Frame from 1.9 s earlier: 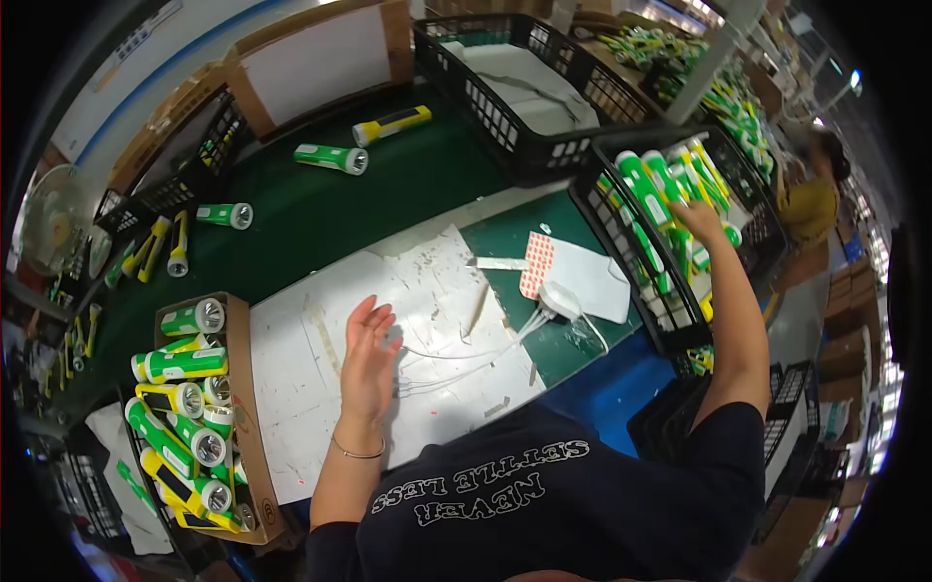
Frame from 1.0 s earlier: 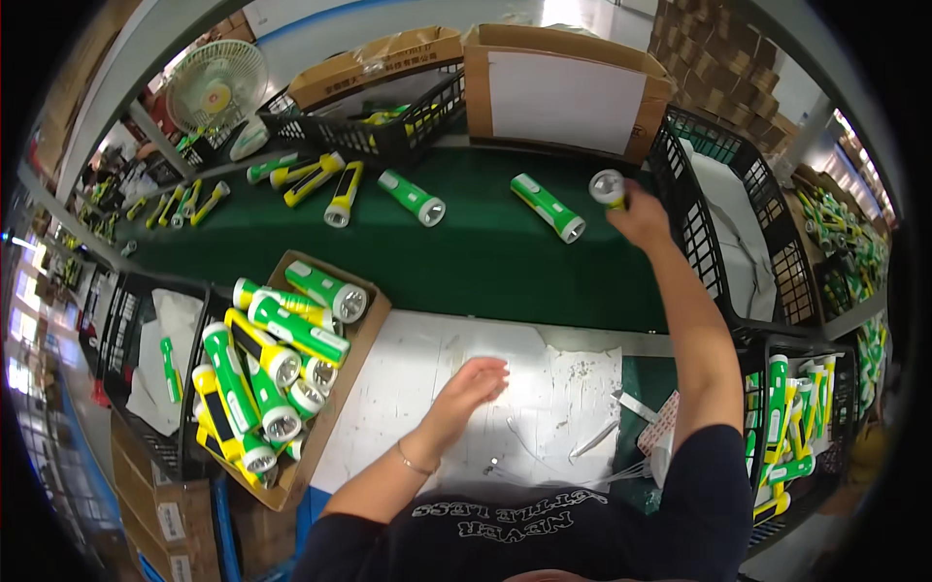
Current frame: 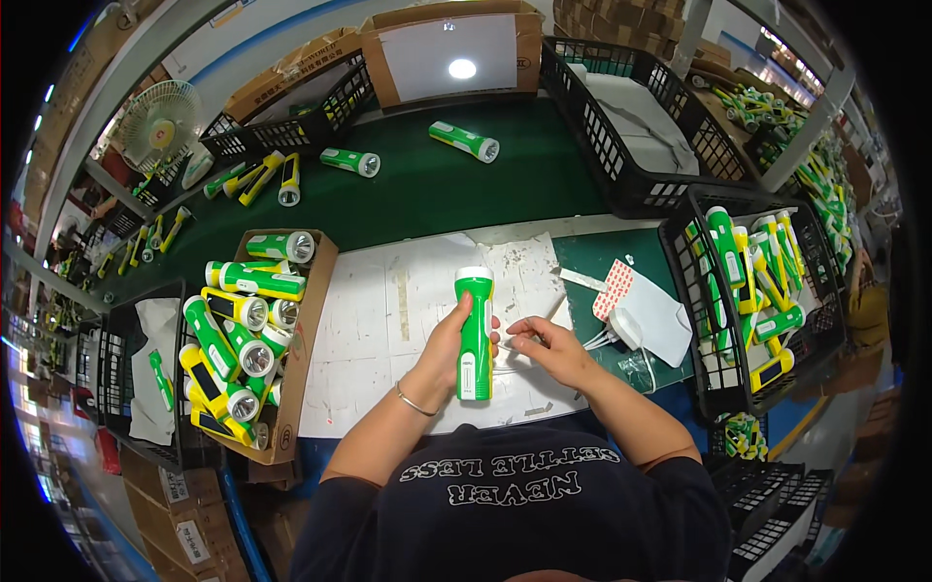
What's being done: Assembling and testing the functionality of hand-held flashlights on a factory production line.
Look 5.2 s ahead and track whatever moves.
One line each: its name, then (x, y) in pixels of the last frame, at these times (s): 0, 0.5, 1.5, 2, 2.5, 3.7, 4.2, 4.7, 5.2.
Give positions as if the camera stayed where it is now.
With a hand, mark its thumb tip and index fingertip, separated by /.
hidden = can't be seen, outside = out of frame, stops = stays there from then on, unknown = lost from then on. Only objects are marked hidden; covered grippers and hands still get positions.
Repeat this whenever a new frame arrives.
green and yellow flashlight: (473, 335) (490, 344) (497, 367) (497, 372) (492, 359) (465, 335) (477, 342) (467, 341) (454, 349)
left hand: (462, 295)/(487, 308) (477, 303)/(500, 307) (514, 311)/(514, 308) (500, 306)/(508, 305) (485, 325)/(503, 334) (450, 303)/(472, 308) (487, 366)/(476, 329) (465, 381)/(460, 355) (436, 400)/(428, 371)
right hand: (513, 345)/(507, 336) (496, 374)/(490, 364) (474, 415)/(476, 420) (476, 417)/(480, 432) (513, 378)/(501, 406) (482, 375)/(508, 365) (510, 347)/(498, 302) (510, 354)/(490, 306) (512, 353)/(489, 302)

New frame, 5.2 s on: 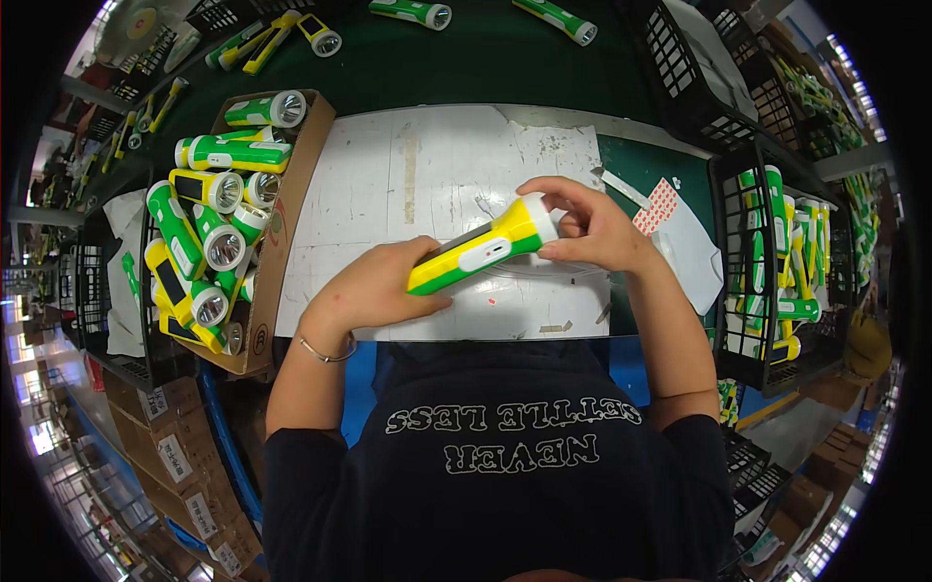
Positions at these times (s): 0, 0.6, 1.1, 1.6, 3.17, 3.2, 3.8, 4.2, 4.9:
green and yellow flashlight: (481, 247) (451, 223) (483, 213) (488, 212) (499, 243) (496, 241) (510, 223) (807, 212) (777, 211)
green and yellow flashlight: (556, 17) (556, 17) (556, 17) (556, 17) (556, 17) (556, 17) (556, 17) (556, 17) (618, 13)
left hand: (442, 305)/(434, 267) (464, 253)/(444, 211) (486, 247)/(465, 191) (492, 249)/(470, 192) (503, 221)/(515, 215) (496, 211)/(513, 219) (502, 192)/(523, 202) (469, 178)/(514, 175) (444, 176)/(462, 163)
right hand: (544, 261)/(524, 194) (503, 224)/(507, 228) (513, 230)/(519, 227) (511, 224)/(520, 224) (583, 189)/(556, 199) (578, 200)/(551, 211) (501, 296)/(508, 295) (791, 235)/(791, 259) (621, 57)/(635, 45)

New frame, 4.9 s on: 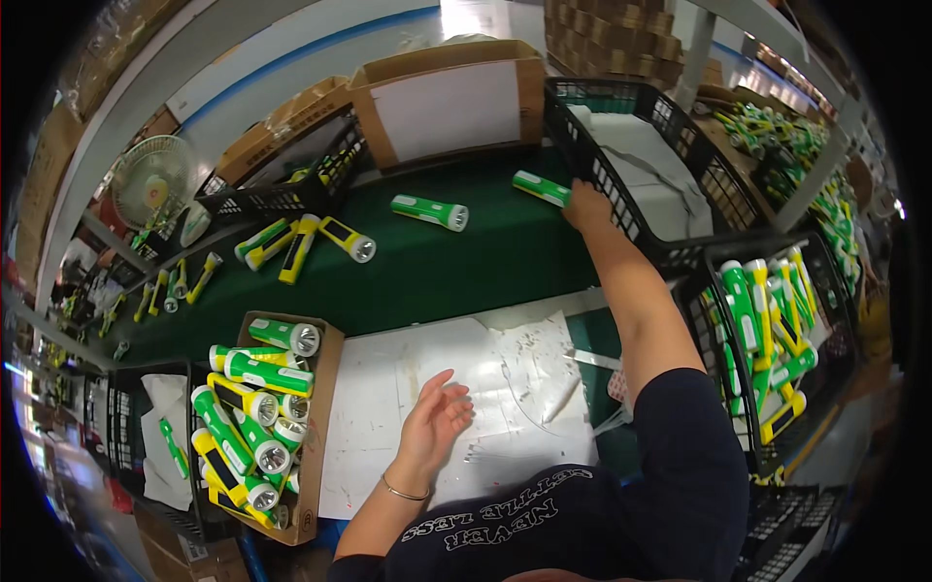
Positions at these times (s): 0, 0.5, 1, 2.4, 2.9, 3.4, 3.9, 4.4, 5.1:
green and yellow flashlight: (548, 191) (488, 396) (482, 419) (463, 417) (475, 435) (484, 433) (468, 418) (475, 401) (474, 402)
left hand: (435, 391)/(449, 373) (454, 364)/(515, 377) (471, 386)/(495, 390) (430, 383)/(475, 387) (485, 413)/(484, 401) (436, 464)/(432, 437) (484, 450)/(463, 414) (489, 433)/(461, 398) (480, 424)/(456, 393)
right hand: (568, 209)/(577, 190) (542, 371)/(499, 337) (542, 421)/(533, 405) (507, 529)/(518, 520) (519, 410)/(553, 416) (543, 433)/(522, 380) (499, 377)/(517, 352) (499, 406)/(501, 410) (499, 399)/(499, 403)

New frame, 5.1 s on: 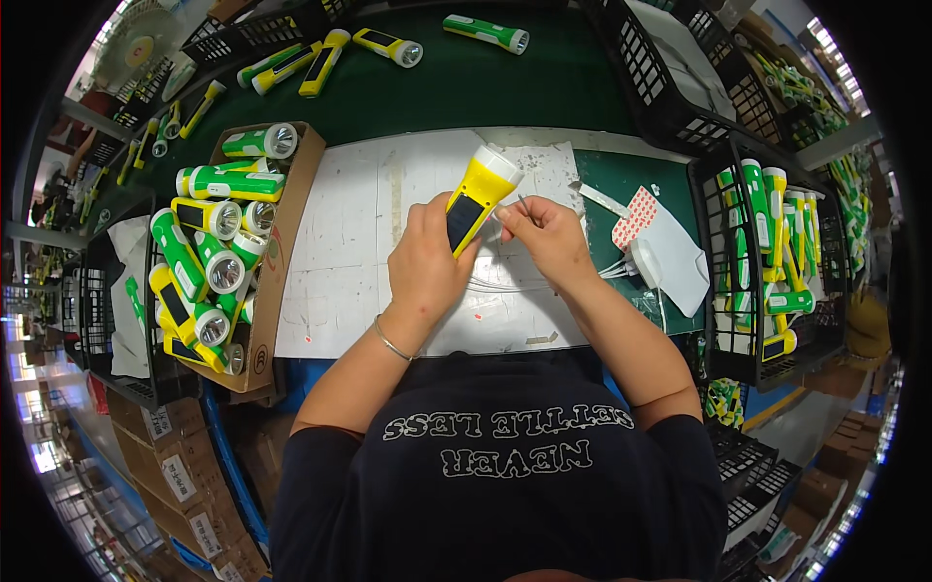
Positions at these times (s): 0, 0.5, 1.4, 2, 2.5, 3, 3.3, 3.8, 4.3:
green and yellow flashlight: (473, 207) (496, 219) (509, 231) (480, 241) (496, 230) (777, 215) (773, 213) (765, 210) (765, 210)
green and yellow flashlight: (486, 32) (486, 32) (486, 32) (486, 32) (486, 32) (486, 32) (486, 32) (525, 28) (497, 216)
left hand: (472, 244)/(453, 198) (496, 270)/(474, 218) (496, 276)/(493, 219) (477, 207)/(493, 215) (490, 205)/(504, 210) (444, 187)/(486, 175) (446, 182)/(483, 173) (409, 195)/(437, 184) (493, 179)/(545, 204)
right hand: (500, 214)/(498, 223) (533, 176)/(529, 165) (513, 180)/(527, 193) (511, 266)/(517, 288) (491, 298)/(502, 303) (771, 241)/(774, 266) (731, 153)/(748, 159) (546, 70)/(567, 51) (554, 179)/(524, 149)

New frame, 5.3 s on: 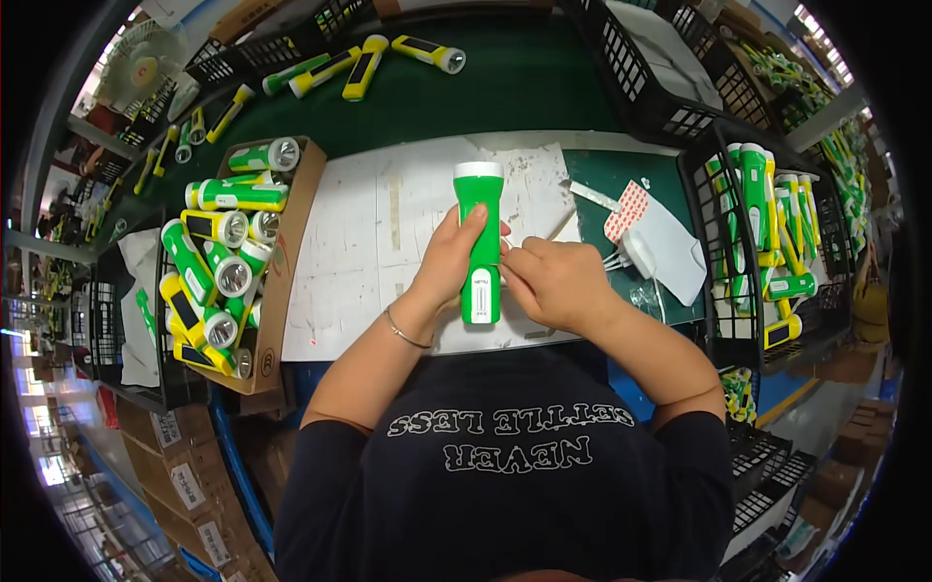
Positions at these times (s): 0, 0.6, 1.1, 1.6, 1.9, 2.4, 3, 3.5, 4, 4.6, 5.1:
green and yellow flashlight: (479, 243) (459, 242) (482, 238) (483, 260) (454, 254) (433, 240) (455, 231) (460, 234) (423, 209) (501, 264) (733, 189)
left hand: (476, 204)/(492, 212) (438, 208)/(471, 214) (490, 261)/(474, 231) (458, 308)/(454, 270) (469, 276)/(449, 238) (452, 254)/(427, 226) (462, 262)/(439, 215) (466, 266)/(444, 216) (444, 239)/(408, 196) (465, 221)/(462, 184) (433, 219)/(449, 195)
right hand: (509, 271)/(514, 265) (474, 319)/(506, 310) (503, 240)/(501, 197) (526, 276)/(506, 210) (496, 213)/(510, 194) (468, 220)/(473, 214) (480, 247)/(490, 236) (481, 251)/(492, 247) (504, 267)/(510, 246) (481, 298)/(514, 267) (713, 188)/(714, 184)

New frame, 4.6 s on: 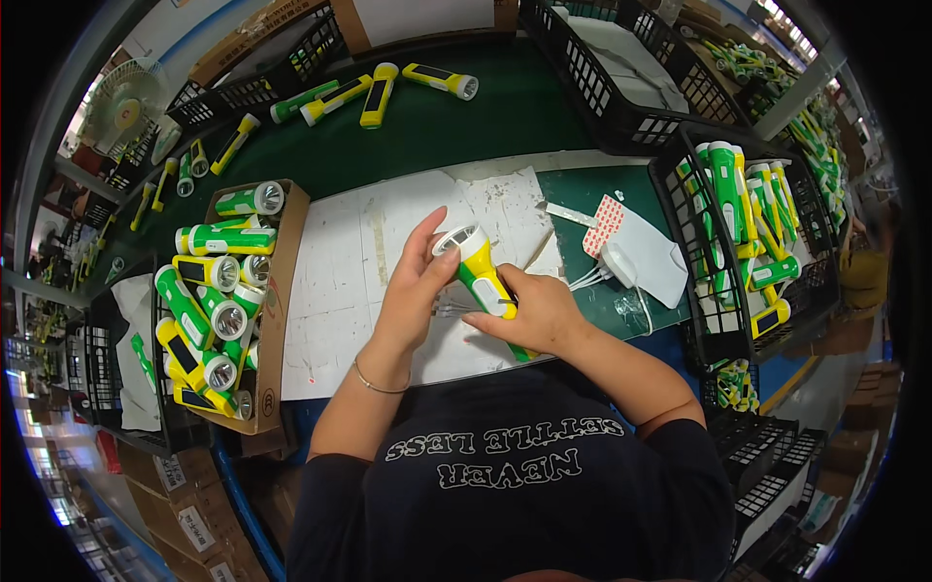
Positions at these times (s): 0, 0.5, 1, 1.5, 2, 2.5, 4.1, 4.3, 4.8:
green and yellow flashlight: (488, 288) (700, 190) (744, 198) hidden hidden hidden hidden hidden hidden
green and yellow flashlight: (440, 80) (440, 80) (440, 80) (440, 80) (440, 80) (440, 80) (455, 285) stops
green and yellow flashlight: hidden hidden hidden (780, 217) (725, 188) stops
left hand: (449, 251)/(444, 214) (418, 250)/(432, 226) (421, 249)/(439, 228) (415, 256)/(429, 238) (438, 248)/(452, 234) (437, 244)/(448, 231) (444, 239)/(475, 255) (447, 245)/(472, 254) (449, 241)/(459, 241)
right hand: (471, 323)/(500, 290) (685, 191)/(687, 186) (729, 220)/(758, 213) (766, 234)/(782, 229) (726, 272)/(744, 250) (629, 95)/(619, 98) (520, 274)/(514, 282) (509, 283)/(511, 287) (480, 309)/(481, 296)

